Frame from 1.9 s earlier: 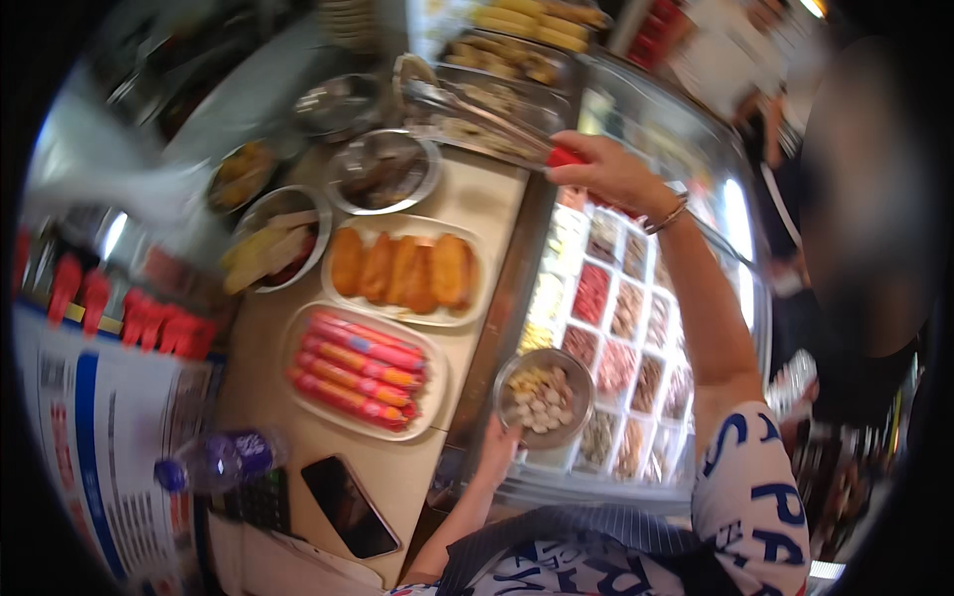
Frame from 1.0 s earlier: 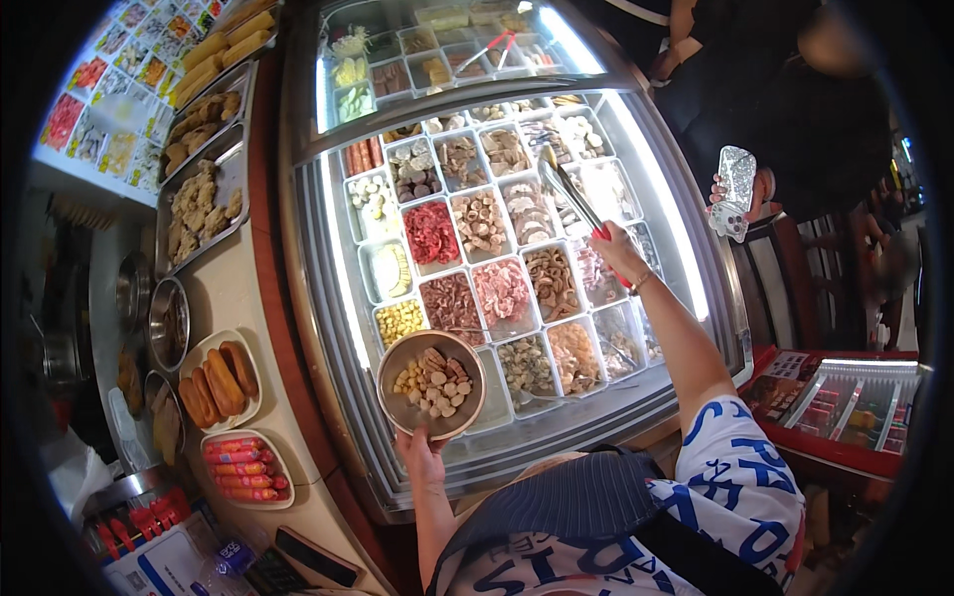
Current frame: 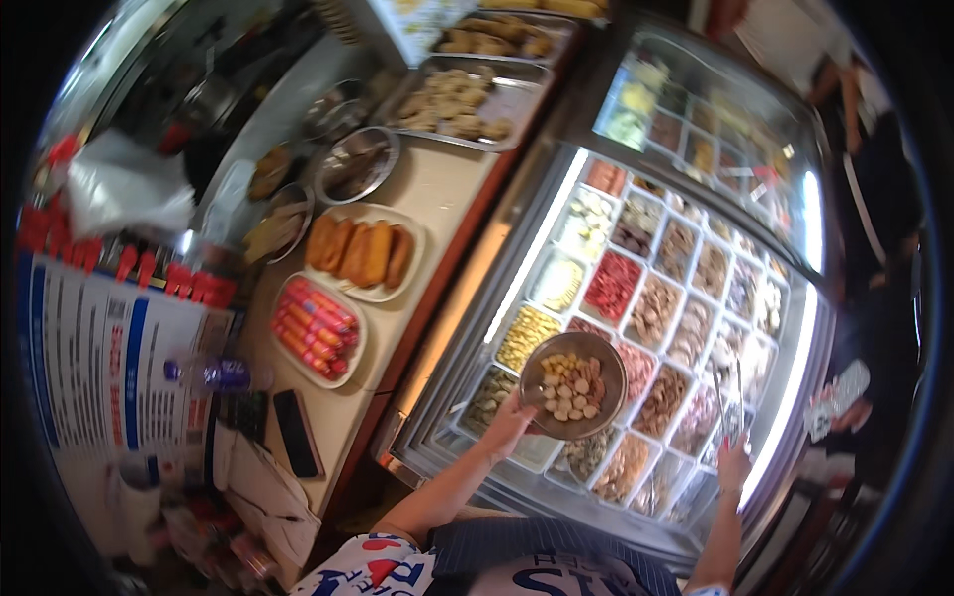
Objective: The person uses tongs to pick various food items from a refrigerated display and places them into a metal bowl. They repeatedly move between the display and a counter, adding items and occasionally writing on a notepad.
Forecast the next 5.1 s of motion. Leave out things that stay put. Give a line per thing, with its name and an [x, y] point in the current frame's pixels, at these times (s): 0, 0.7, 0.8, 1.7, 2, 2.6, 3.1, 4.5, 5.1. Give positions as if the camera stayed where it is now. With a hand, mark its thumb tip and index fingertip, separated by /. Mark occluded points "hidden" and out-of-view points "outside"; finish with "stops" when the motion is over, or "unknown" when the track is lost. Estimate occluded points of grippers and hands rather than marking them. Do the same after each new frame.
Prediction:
metal bowl of fish balls and corn: [572, 384] [539, 395] [534, 392] [528, 396] [531, 396] [524, 393] [526, 394] [437, 538] [342, 572]
red-handled metal tongs: [729, 410] [373, 169] [361, 168] [367, 155] [394, 139] [403, 164] [388, 162] [364, 493] [300, 582]
black pen with coiled cord: hidden hidden hidden hidden hidden hidden hidden [287, 532] [296, 508]
small silvery fish: [724, 372] [342, 177] [343, 177] [354, 172] [354, 172] [354, 172] [354, 172] hidden hidden
left hand: [537, 404]/[537, 385] [509, 410]/[513, 388] [505, 409]/[509, 385] [498, 412]/[502, 392] [501, 413]/[505, 394] [495, 408]/[500, 388] [494, 413]/[499, 388] [396, 539]/[411, 523] [324, 586]/[331, 575]
right hand: [723, 446]/[745, 432] [423, 169]/[419, 148] [405, 166]/[400, 147] [407, 151]/[406, 134] [433, 157]/[434, 128] [445, 186]/[448, 158] [426, 196]/[439, 166] [499, 501]/[492, 482] [309, 504]/[308, 490]

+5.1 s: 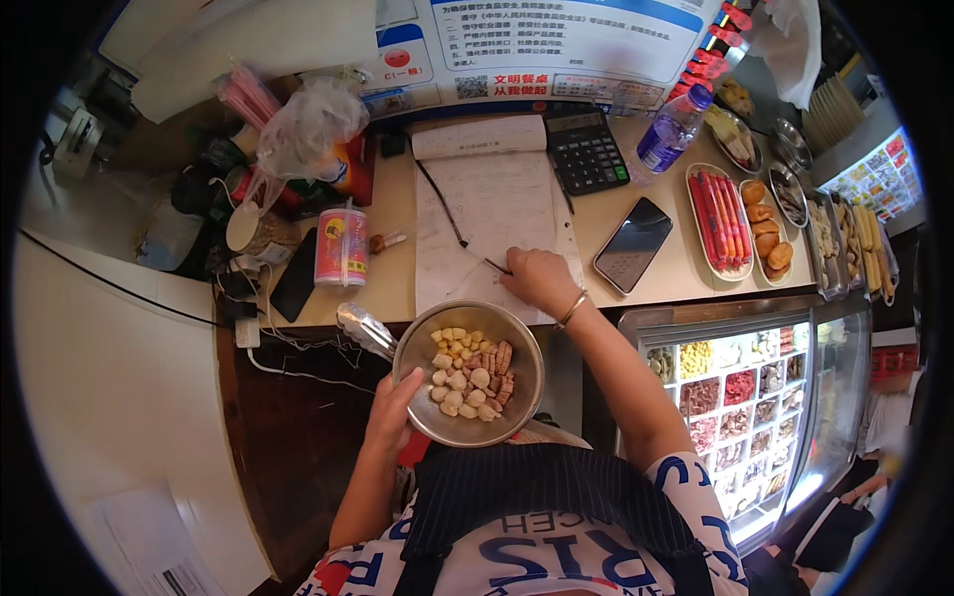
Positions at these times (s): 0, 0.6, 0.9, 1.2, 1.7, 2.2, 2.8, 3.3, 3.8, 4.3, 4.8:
metal bowl of fish balls and corn: [468, 374] [459, 366] [460, 366] [462, 369] [466, 370] [470, 372] [498, 379] [671, 463] [703, 453] [723, 403] [738, 389]
red-handled metal tongs: [373, 334] [367, 325] [367, 324] [368, 327] [371, 333] [375, 333] [410, 322] [678, 381] [713, 494] [772, 431] [781, 419]
black pen with coiled cord: [496, 267] [527, 239] [534, 246] [538, 260] [539, 269] [543, 264] [469, 183] stops
left hand: [419, 370]/[430, 362] [413, 362]/[425, 355] [412, 363]/[426, 356] [414, 365]/[428, 357] [417, 369]/[431, 360] [423, 370]/[435, 366] [451, 371]/[461, 360] [670, 440]/[669, 432] [705, 432]/[701, 428] [718, 389]/[710, 387] [733, 377]/[729, 377]
right hand: [501, 277]/[518, 266] [510, 234]/[521, 234] [517, 236]/[527, 238] [516, 247]/[527, 250] [514, 258]/[524, 257] [521, 249]/[531, 254] [555, 247]/[552, 225] [635, 485]/[625, 474] [695, 511]/[688, 508] [761, 445]/[755, 452] [777, 430]/[771, 439]

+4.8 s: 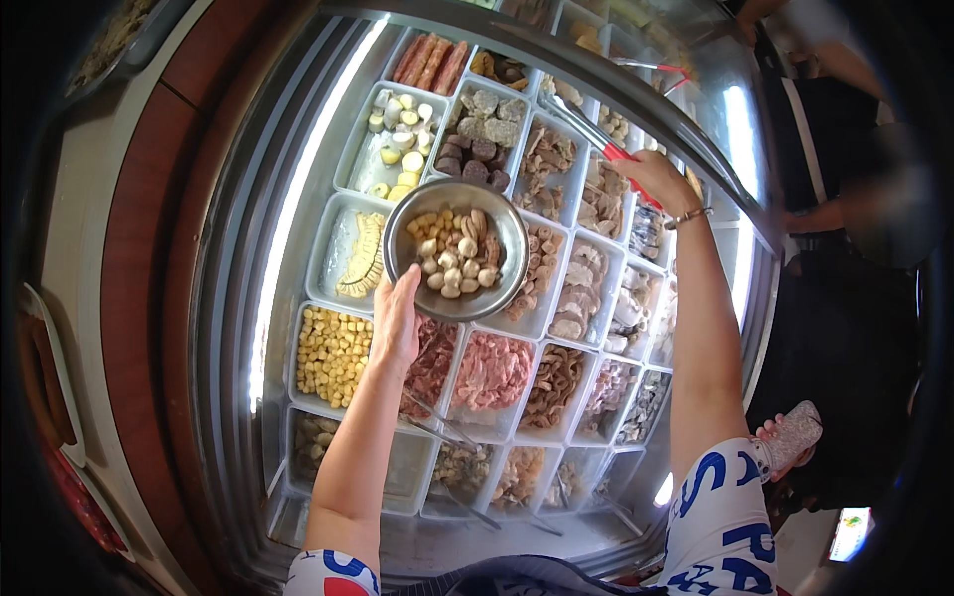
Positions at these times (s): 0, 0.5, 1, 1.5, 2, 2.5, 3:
metal bowl of fish balls and corn: [456, 249] [481, 202] [499, 256] [497, 352] [464, 479] outside outside
red-handled metal tongs: [599, 140] [630, 171] [623, 318] [655, 436] [608, 533] [520, 591] outside
pale oval meat piece: hidden [582, 110] [554, 255] [549, 331] [519, 452] outside outside
left hand: [415, 267]/[421, 259] [441, 216]/[449, 213] [453, 261]/[461, 256] [440, 374]/[446, 347] [393, 514]/[408, 479] outside/[306, 594] outside
right hand: [614, 166]/[625, 178] [640, 211]/[633, 220] [664, 395]/[673, 360] [667, 522]/[702, 470] [616, 586]/[650, 551] outside/[564, 589] outside

